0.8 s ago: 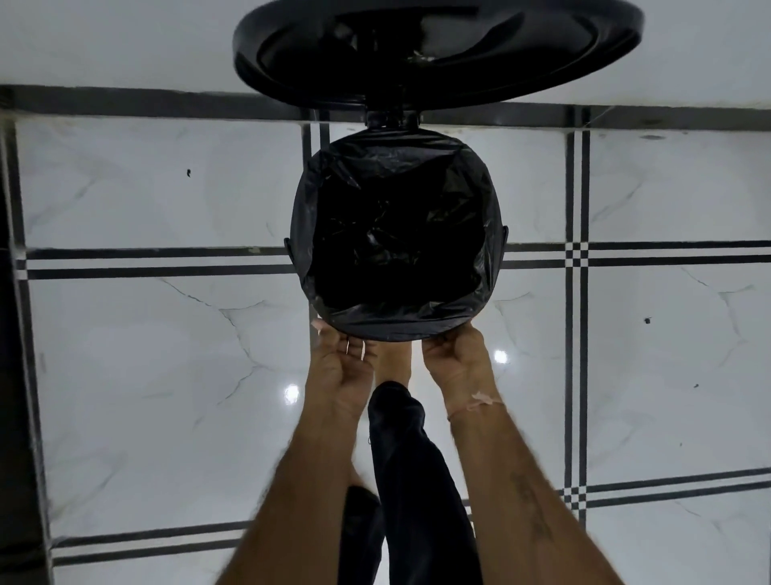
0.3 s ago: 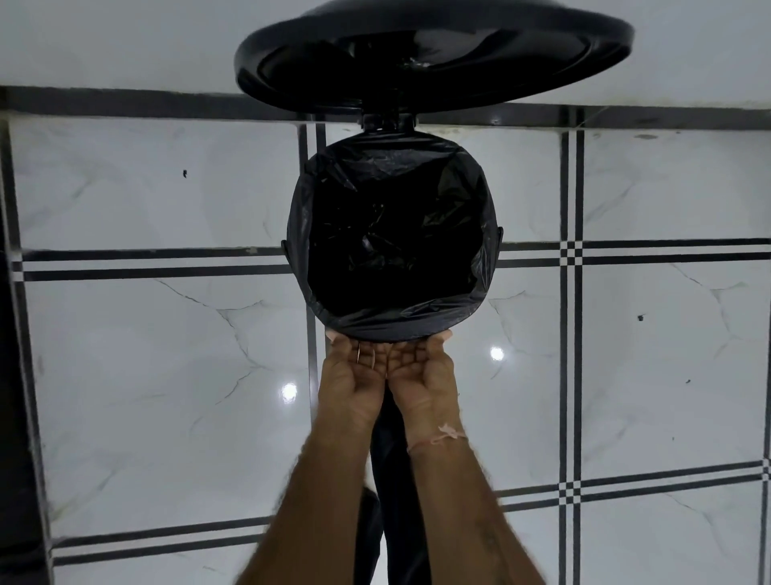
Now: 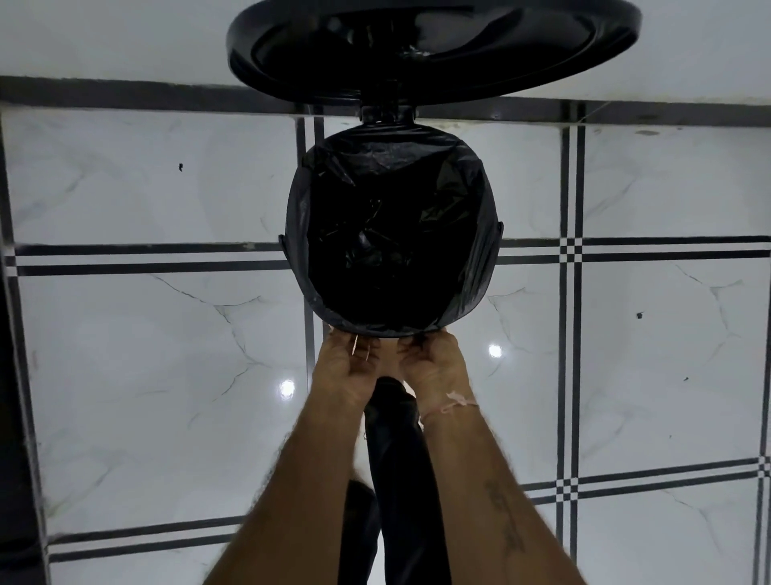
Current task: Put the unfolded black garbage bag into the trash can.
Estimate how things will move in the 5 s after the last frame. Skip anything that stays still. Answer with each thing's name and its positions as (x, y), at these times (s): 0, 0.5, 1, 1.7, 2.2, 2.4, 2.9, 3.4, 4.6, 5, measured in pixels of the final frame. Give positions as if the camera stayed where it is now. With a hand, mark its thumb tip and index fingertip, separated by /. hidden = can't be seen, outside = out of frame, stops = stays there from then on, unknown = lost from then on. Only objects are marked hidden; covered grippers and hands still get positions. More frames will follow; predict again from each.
left hand: (357, 317)/(360, 316) (318, 298)/(331, 302) (282, 259)/(317, 265) (281, 201)/(290, 219) (292, 177)/(302, 197) (309, 138)/(315, 170) (323, 144)/(319, 173) (293, 169)/(300, 145) (288, 168)/(301, 150) (293, 169)/(306, 153)
right hand: (420, 333)/(418, 322) (457, 300)/(451, 290) (502, 234)/(471, 245) (491, 191)/(483, 206) (482, 161)/(481, 181) (465, 136)/(456, 168) (453, 137)/(450, 156) (344, 198)/(349, 173) (376, 237)/(390, 235) (365, 262)/(375, 255)

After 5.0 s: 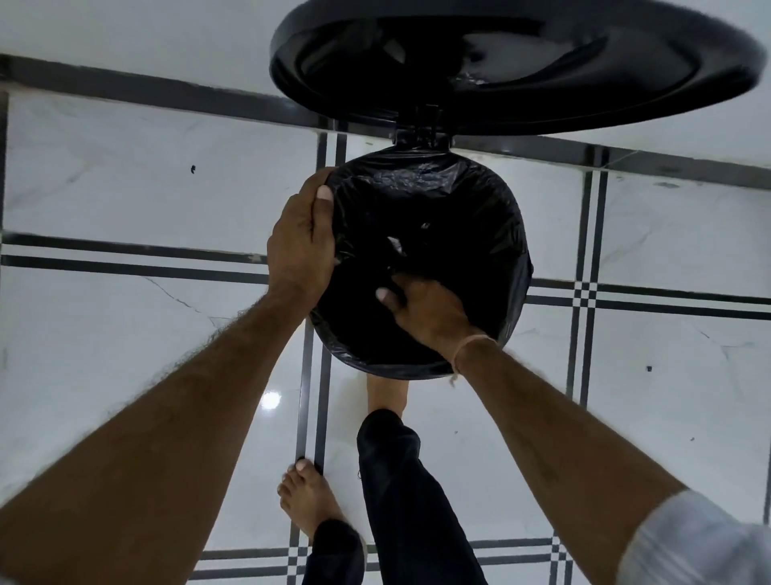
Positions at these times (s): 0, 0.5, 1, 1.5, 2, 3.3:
black garbage bag: (419, 263) (418, 264) (420, 263) (421, 263) (420, 266) (484, 297)
black trash can lid: (514, 63) (514, 63) (514, 63) (514, 63) (514, 63) (503, 94)
left hand: (320, 188)/(334, 172) (343, 147)/(345, 177) (307, 188)/(314, 228) (304, 235)/(309, 267) (307, 288)/(326, 300) outside/(383, 35)
right hand: (381, 291)/(391, 283) (496, 170)/(477, 179) (540, 200)/(506, 242) (538, 279)/(513, 301) (522, 308)/(492, 309) outside/(627, 76)

